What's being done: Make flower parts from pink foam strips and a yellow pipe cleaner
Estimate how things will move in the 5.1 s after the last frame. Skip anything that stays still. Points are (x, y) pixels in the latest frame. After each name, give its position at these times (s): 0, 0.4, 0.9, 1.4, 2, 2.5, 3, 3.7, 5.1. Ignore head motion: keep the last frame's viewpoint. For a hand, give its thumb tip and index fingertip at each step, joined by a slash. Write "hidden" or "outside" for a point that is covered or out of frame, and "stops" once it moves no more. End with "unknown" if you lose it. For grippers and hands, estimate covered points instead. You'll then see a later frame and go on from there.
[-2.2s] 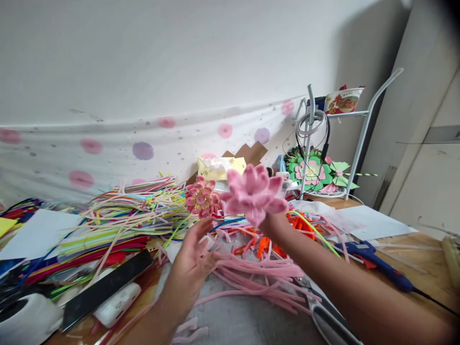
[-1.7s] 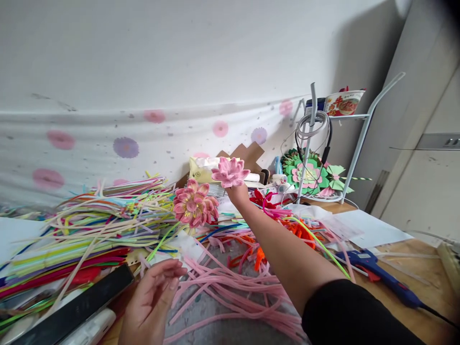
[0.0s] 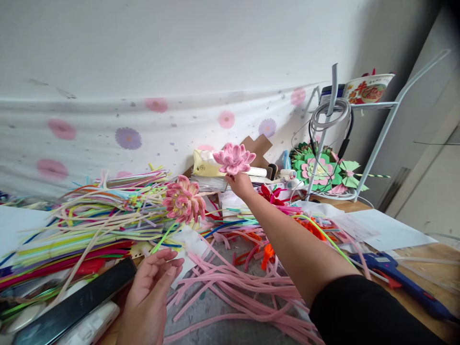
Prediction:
light pink lotus flower: (234, 159) (231, 160) (226, 169) (225, 182) (229, 185) stops
bunch of long pink strips: (237, 288) (237, 288) (237, 288) (237, 288) (237, 288) (237, 288) (234, 285) (235, 289) (233, 299)
left hand: (175, 263)/(169, 255) (174, 264)/(170, 255) (179, 265)/(172, 253) (179, 266)/(172, 255) (178, 268)/(173, 257) (175, 270)/(172, 259) (217, 322)/(222, 323) (205, 332)/(211, 334) (211, 315)/(231, 282)
right hand: (225, 179)/(228, 177) (223, 180)/(226, 178) (222, 185)/(224, 181) (223, 191)/(225, 186) (224, 194)/(226, 190) (258, 222)/(251, 217) (240, 343)/(227, 322) (263, 317)/(256, 316) (258, 314)/(249, 315)

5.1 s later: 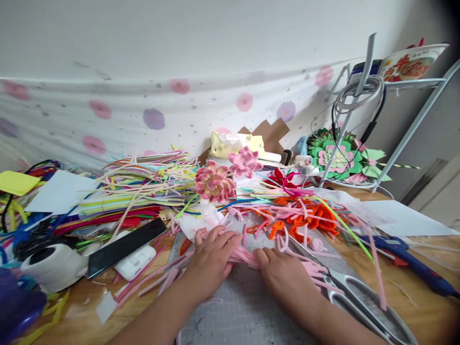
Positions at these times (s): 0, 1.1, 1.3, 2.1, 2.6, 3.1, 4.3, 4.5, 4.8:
bunch of long pink strips: (244, 255) (235, 258) (229, 257) stops
yellow pipe cleaner: hidden hidden hidden hidden hidden hidden (193, 209) (202, 208) (230, 192)
left hand: (227, 261)/(244, 239) (159, 260)/(156, 262) (181, 328)/(189, 304) (187, 211)/(190, 214) (196, 211)/(194, 216) (193, 218)/(193, 221) (194, 213)/(195, 213) (193, 213)/(195, 210) (177, 203)/(180, 203)
right hand: (265, 264)/(258, 265) (278, 274)/(267, 266) (271, 286)/(257, 275) (261, 285)/(254, 284) (268, 285)/(262, 287) (271, 293)/(266, 295) (198, 212)/(200, 212) (220, 204)/(220, 207) (295, 191)/(296, 199)

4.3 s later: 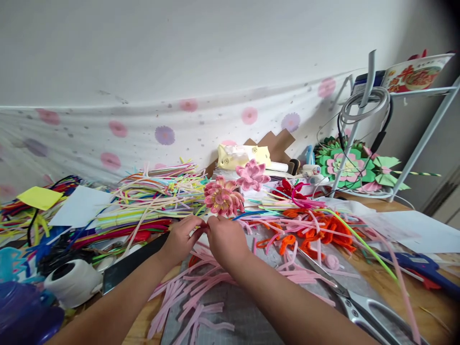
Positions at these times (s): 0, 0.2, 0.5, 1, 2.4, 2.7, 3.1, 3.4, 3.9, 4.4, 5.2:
yellow pipe cleaner: (203, 224) (212, 224) (240, 209) (263, 221) (245, 229) (277, 310) outside outside (296, 339) (273, 305) (268, 292)
left hand: (204, 229)/(205, 229) (203, 229)/(205, 225) (188, 219)/(190, 218) (210, 268)/(210, 285) (264, 337)/(276, 290) unknown
right hand: (208, 228)/(211, 228) (230, 220)/(230, 223) (306, 209)/(308, 216) (346, 222)/(345, 234) (328, 221)/(328, 227) (354, 273)/(361, 280) (313, 281)/(320, 289) (287, 276)/(290, 286) (274, 286)/(280, 293) (265, 300)/(265, 303) (275, 299)/(275, 313)

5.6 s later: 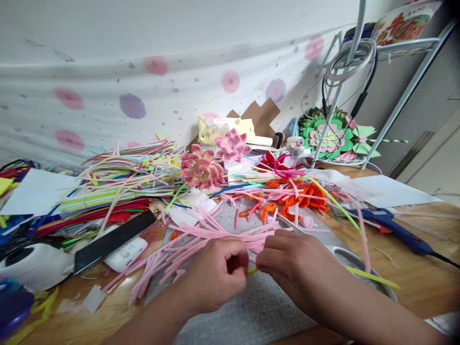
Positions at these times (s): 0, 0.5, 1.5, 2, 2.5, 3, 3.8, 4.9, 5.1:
yellow pipe cleaner: (254, 271) (302, 205) (190, 209) (162, 202) (162, 213) (148, 223) (131, 239) (223, 339) (239, 329)
left hand: (237, 272)/(244, 276) (253, 296)/(251, 293) (250, 258)/(241, 262) (238, 235)/(233, 246) (229, 225)/(225, 239) (238, 234)/(237, 242) (233, 255)/(253, 241) (255, 236)/(253, 241) (251, 229)/(247, 230)
right hand: (263, 267)/(265, 278) (255, 263)/(250, 262) (255, 258)/(240, 250) (242, 190)/(232, 174) (224, 184)/(217, 162) (241, 243)/(236, 240) (258, 228)/(261, 235) (268, 241)/(253, 231) (242, 274)/(235, 272)

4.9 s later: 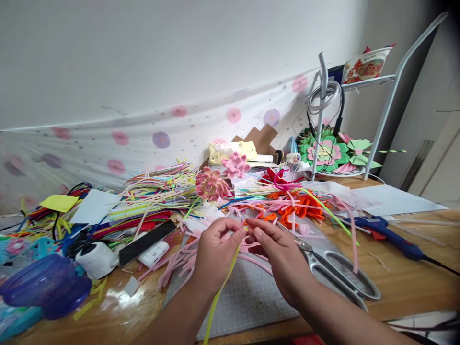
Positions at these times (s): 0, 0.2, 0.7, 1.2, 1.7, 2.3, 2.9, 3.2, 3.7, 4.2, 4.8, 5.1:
yellow pipe cleaner: (221, 290) (230, 283) (240, 242) (228, 246) (257, 259) (228, 200) (199, 213) (204, 278) (217, 308) (219, 288) (227, 249) (227, 254)
left hand: (244, 229)/(244, 234) (240, 223)/(239, 226) (243, 224)/(244, 226) (219, 226)/(221, 230) (251, 281)/(253, 284) (238, 239)/(240, 240) (243, 246)/(242, 252) (252, 288)/(255, 284) (232, 266)/(232, 272) (220, 231)/(218, 237) (226, 236)/(225, 243) (221, 239)/(218, 246)
right hand: (251, 231)/(244, 228) (233, 251)/(231, 254) (229, 251)/(235, 266) (244, 263)/(238, 273) (260, 237)/(271, 249) (243, 249)/(235, 243) (241, 248)/(238, 250) (252, 241)/(250, 245) (238, 260)/(234, 263) (216, 256)/(221, 250) (237, 264)/(233, 274) (242, 264)/(237, 273)

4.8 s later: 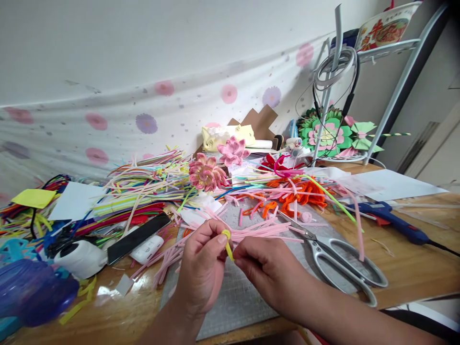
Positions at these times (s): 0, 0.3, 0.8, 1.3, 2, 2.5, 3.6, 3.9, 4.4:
yellow pipe cleaner: (229, 247) (229, 253) (258, 283) (228, 207) (213, 198) (252, 241) (243, 236) (252, 259) (257, 232)
left hand: (228, 234)/(226, 242) (222, 236)/(219, 244) (266, 297)/(264, 293) (242, 255)/(241, 254) (243, 252)/(251, 255) (255, 246)/(258, 250) (234, 236)/(230, 242) (252, 262)/(245, 266) (256, 231)/(259, 235)
right hand: (241, 263)/(237, 276) (246, 262)/(242, 274) (250, 263)/(247, 272) (249, 257)/(240, 261) (258, 247)/(252, 251) (258, 236)/(260, 245) (251, 243)/(241, 233) (265, 257)/(260, 264) (266, 237)/(260, 241)

